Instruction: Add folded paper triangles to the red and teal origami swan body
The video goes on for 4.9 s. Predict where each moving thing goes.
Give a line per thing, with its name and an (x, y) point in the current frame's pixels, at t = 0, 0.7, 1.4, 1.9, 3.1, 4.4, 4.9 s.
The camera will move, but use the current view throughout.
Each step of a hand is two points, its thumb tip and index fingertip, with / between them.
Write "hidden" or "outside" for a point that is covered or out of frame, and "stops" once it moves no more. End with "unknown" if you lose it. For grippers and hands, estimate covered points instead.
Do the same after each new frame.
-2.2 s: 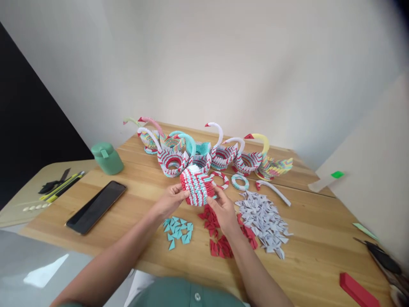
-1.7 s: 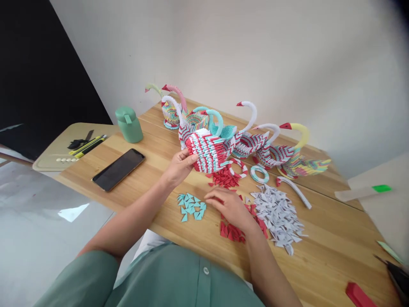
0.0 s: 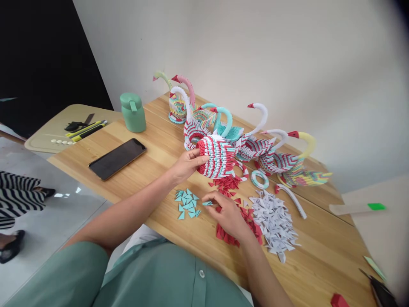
red, teal and white origami swan body: (216, 158) (216, 157) (218, 158) (220, 164) (223, 167) (227, 179) (226, 179)
teal folded paper triangle: (207, 204) (217, 195) (233, 190) (246, 188) (248, 187) (247, 190) (243, 191)
left hand: (211, 158)/(212, 156) (211, 158)/(213, 154) (210, 158)/(213, 156) (213, 163)/(216, 159) (215, 166)/(216, 164) (219, 180)/(222, 178) (219, 181)/(219, 183)
right hand: (209, 206)/(202, 202) (222, 192)/(217, 181) (233, 191)/(234, 180) (249, 186)/(250, 178) (252, 187)/(246, 186) (249, 189)/(247, 188) (244, 191)/(244, 190)

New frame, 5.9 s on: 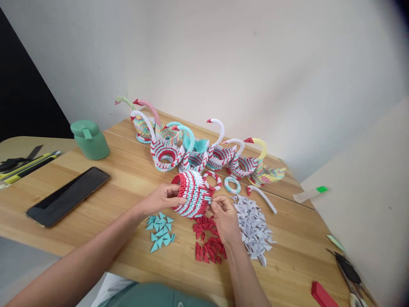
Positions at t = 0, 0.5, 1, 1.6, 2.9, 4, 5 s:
red, teal and white origami swan body: (192, 194) (191, 195) (193, 186) (176, 174) (187, 186) (190, 194) (190, 194)
teal folded paper triangle: hidden hidden hidden hidden (218, 195) (209, 203) (208, 203)
left hand: (187, 201)/(183, 203) (188, 204)/(184, 206) (183, 192)/(187, 187) (169, 171)/(173, 167) (181, 186)/(186, 180) (185, 192)/(191, 190) (185, 190)/(190, 190)
right hand: (211, 202)/(213, 201) (208, 203)/(213, 196) (226, 194)/(220, 190) (179, 215)/(173, 213) (214, 197)/(217, 191) (209, 204)/(209, 203) (208, 205)/(209, 204)

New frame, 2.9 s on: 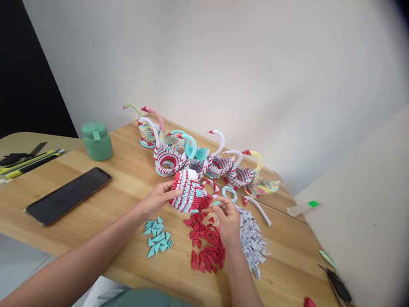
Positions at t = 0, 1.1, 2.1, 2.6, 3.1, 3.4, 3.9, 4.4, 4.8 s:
red, teal and white origami swan body: (189, 192) (191, 200) (190, 200) (190, 200) (190, 199) (190, 199) (189, 199) (191, 199) (192, 197)
teal folded paper triangle: (217, 203) (207, 210) (206, 210) (206, 209) (206, 208) (206, 208) hidden hidden hidden
left hand: (183, 191)/(188, 186) (187, 197)/(191, 196) (186, 196)/(190, 196) (186, 195)/(190, 195) (186, 196)/(190, 195) (186, 196)/(190, 195) (188, 197)/(190, 198) (190, 203)/(190, 200) (192, 211)/(192, 200)
right hand: (213, 204)/(216, 199) (207, 211)/(208, 210) (207, 212)/(207, 211) (207, 211)/(207, 210) (206, 212)/(207, 212) (207, 211)/(207, 211) (206, 212)/(204, 212) (205, 209)/(203, 213) (203, 211)/(204, 216)

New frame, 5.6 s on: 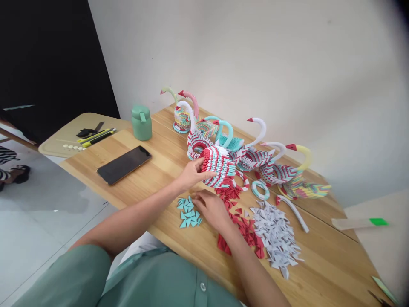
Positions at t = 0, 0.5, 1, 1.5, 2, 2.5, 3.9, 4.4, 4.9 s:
red, teal and white origami swan body: (217, 167) (216, 165) (219, 171) (222, 177) (223, 178) (228, 187) (225, 186) stops
teal folded paper triangle: hidden (213, 206) (246, 203) (255, 200) (245, 202) (241, 204) (236, 201) (235, 201) hidden
left hand: (219, 175)/(214, 167) (217, 172)/(214, 163) (220, 177)/(218, 168) (222, 183)/(220, 174) (222, 183)/(222, 173) (226, 192)/(227, 185) stops
right hand: (195, 201)/(191, 198) (210, 207)/(211, 203) (248, 202)/(245, 202) (259, 198)/(257, 200) (248, 200)/(247, 202) (247, 201)/(243, 203) (238, 202)/(237, 202) stops

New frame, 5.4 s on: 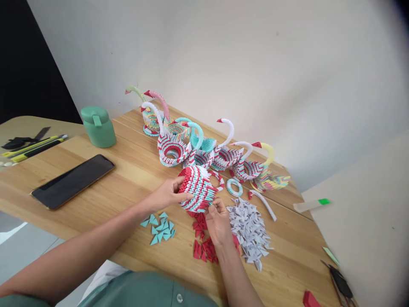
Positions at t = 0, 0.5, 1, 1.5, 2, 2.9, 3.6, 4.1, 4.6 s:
red, teal and white origami swan body: (196, 189) (195, 190) (195, 188) (196, 189) (196, 190) (196, 190) (196, 191) (189, 177) (187, 178)
left hand: (195, 197)/(197, 187) (194, 198)/(195, 190) (194, 193)/(195, 184) (196, 195)/(196, 187) (196, 198)/(197, 189) (196, 198)/(197, 187) (196, 199)/(198, 189) (188, 184)/(188, 175) (188, 186)/(188, 178)
right hand: (209, 205)/(213, 207) (207, 207)/(211, 206) (215, 201)/(209, 197) (211, 202)/(209, 201) (207, 204)/(207, 209) (209, 204)/(213, 195) (209, 205)/(211, 199) (174, 217)/(168, 215) (168, 214)/(165, 219)

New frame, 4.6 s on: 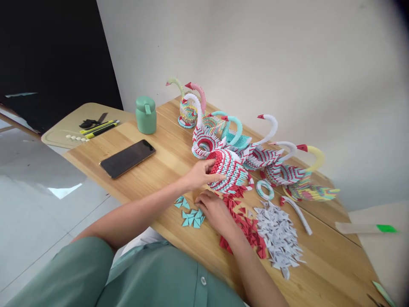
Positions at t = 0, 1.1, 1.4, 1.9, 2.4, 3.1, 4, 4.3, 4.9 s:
red, teal and white origami swan body: (227, 171) (230, 178) (233, 184) (235, 185) (234, 185) (232, 187) (228, 191) (228, 189) (230, 181)
teal folded paper triangle: hidden (248, 204) (251, 203) (245, 204) (243, 205) (242, 208) (240, 210) (240, 208) hidden
left hand: (230, 179)/(225, 172) (228, 181)/(227, 173) (229, 186)/(229, 178) (234, 188)/(233, 181) (234, 189)/(233, 181) (233, 190)/(233, 184) (232, 190)/(234, 185) (233, 188)/(234, 183) (234, 190)/(232, 181)
right hand: (198, 202)/(195, 206) (254, 202)/(251, 202) (255, 204)/(254, 204) (246, 206)/(249, 206) (246, 206)/(249, 204) (245, 207)/(247, 204) (244, 209)/(245, 203) (244, 208)/(245, 201) (245, 199)/(243, 194)

